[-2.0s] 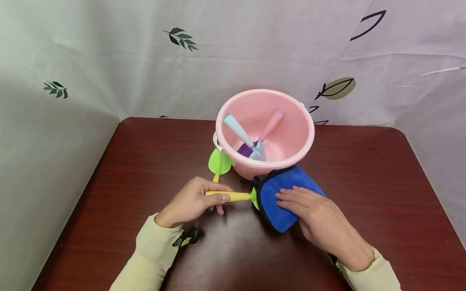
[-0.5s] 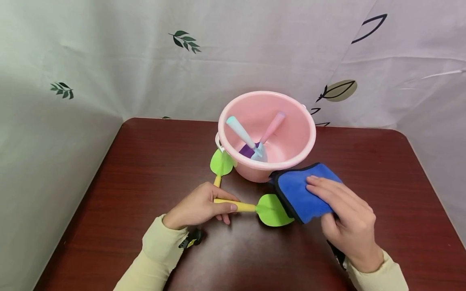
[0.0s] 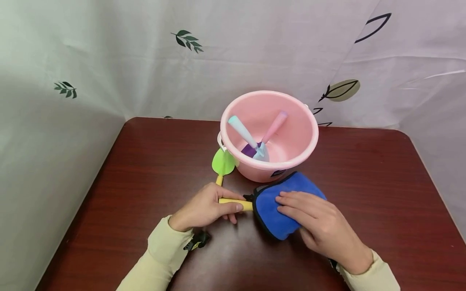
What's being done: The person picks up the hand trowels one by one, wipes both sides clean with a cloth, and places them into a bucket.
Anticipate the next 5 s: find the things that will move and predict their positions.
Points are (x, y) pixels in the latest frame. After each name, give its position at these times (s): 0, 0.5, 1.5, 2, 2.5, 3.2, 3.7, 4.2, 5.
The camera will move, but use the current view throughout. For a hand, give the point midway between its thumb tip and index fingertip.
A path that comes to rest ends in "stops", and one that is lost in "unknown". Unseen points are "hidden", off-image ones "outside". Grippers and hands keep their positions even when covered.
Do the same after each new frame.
green trowel with yellow handle: (251, 206) (250, 202) (250, 196) (245, 194) (241, 190) (243, 186) (248, 188) (254, 191) (260, 194)
blue cloth with black trim: (288, 205) (287, 203) (294, 198) (299, 196) (307, 191) (321, 184) (318, 185) (306, 188) (292, 196)
left hand: (242, 209) (241, 202) (230, 196) (223, 194) (218, 190) (220, 190) (226, 192) (235, 194) (244, 198)
right hand: (286, 214) (278, 218) (292, 207) (302, 201) (312, 194) (333, 185) (331, 186) (323, 188) (303, 199)

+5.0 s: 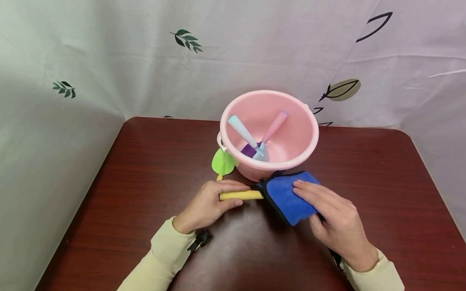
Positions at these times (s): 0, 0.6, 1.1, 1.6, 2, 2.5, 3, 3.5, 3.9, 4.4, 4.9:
green trowel with yellow handle: (260, 195) (254, 194) (256, 193) (257, 192) (254, 190) (247, 184) (242, 181) (250, 187) (260, 196) (261, 199) (257, 198)
blue cloth with black trim: (293, 196) (286, 202) (287, 201) (290, 200) (291, 199) (299, 196) (308, 192) (306, 191) (301, 196) (290, 204) (286, 205)
left hand: (244, 198) (244, 198) (242, 196) (238, 194) (234, 191) (225, 186) (219, 184) (228, 190) (240, 198) (245, 201) (245, 200)
right hand: (303, 200) (284, 211) (287, 210) (293, 207) (295, 206) (303, 202) (316, 191) (322, 192) (318, 198) (301, 205) (289, 212)

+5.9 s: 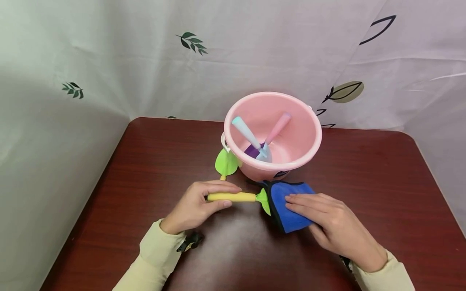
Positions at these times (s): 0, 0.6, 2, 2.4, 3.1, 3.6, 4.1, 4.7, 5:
green trowel with yellow handle: (254, 197) (233, 192) (239, 140) (243, 144) (243, 143) (250, 137) stops
blue cloth with black trim: (292, 205) (303, 209) (308, 215) (307, 215) (305, 215) (305, 214) (306, 212) stops
left hand: (233, 199) (207, 195) (227, 133) (236, 132) (237, 124) (229, 123) (206, 144) (207, 185) (213, 191)
right hand: (296, 212) (308, 214) (319, 215) (317, 215) (315, 215) (314, 214) (316, 212) stops

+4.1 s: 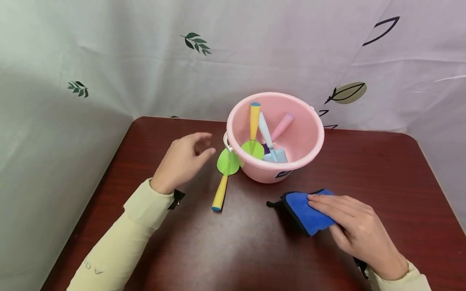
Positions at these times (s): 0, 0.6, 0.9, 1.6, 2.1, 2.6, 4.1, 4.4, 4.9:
green trowel with yellow handle: (224, 178) (224, 178) (224, 177) (225, 178) (223, 176) (213, 183) (255, 214) (263, 216) (236, 223)
blue cloth with black trim: (309, 212) (309, 210) (310, 210) (311, 209) (311, 208) (312, 205) (305, 189) (289, 193) (272, 208)
left hand: (209, 143) (210, 184) (215, 191) (219, 194) (218, 195) (205, 204) (235, 228) (244, 230) (234, 223)
right hand: (318, 211) (319, 210) (319, 210) (320, 209) (322, 208) (325, 205) (317, 192) (299, 193) (265, 221)

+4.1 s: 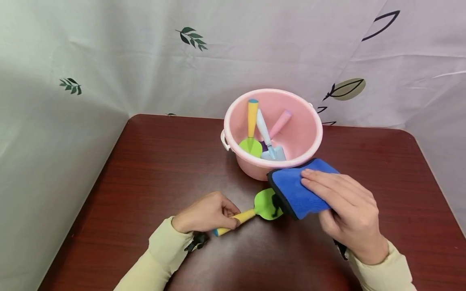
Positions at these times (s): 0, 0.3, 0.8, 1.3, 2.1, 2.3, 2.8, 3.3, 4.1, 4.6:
green trowel with yellow handle: (253, 213) (261, 215) (234, 222) (234, 213) (240, 208) (242, 206) (244, 204) (243, 204) (240, 203) (244, 206)
blue cloth with black trim: (304, 188) (287, 192) (269, 207) (268, 207) (271, 205) (273, 204) (278, 201) (285, 198) (299, 191) (302, 191)
left hand: (233, 227) (242, 229) (232, 222) (228, 219) (227, 216) (227, 216) (224, 215) (221, 214) (217, 214) (222, 216)
right hand: (316, 190) (297, 193) (263, 220) (260, 224) (269, 219) (272, 216) (281, 209) (289, 204) (309, 189) (317, 188)

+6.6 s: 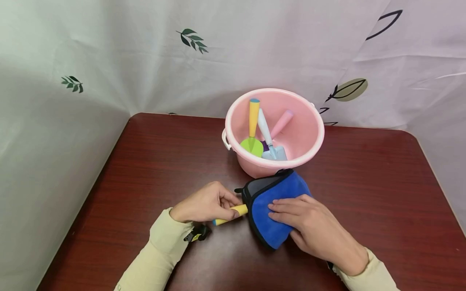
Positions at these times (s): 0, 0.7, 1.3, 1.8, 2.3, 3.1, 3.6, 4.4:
green trowel with yellow handle: (246, 209) (253, 204) (248, 204) (244, 202) (242, 200) (243, 188) (251, 193) (261, 198)
blue cloth with black trim: (277, 207) (286, 201) (293, 198) (296, 196) (304, 191) (319, 183) (320, 182) (307, 190)
left hand: (236, 215) (233, 215) (227, 213) (223, 211) (220, 209) (220, 204) (227, 207) (242, 205)
right hand: (278, 222) (289, 213) (296, 206) (301, 201) (311, 193) (333, 180) (336, 180) (322, 187)

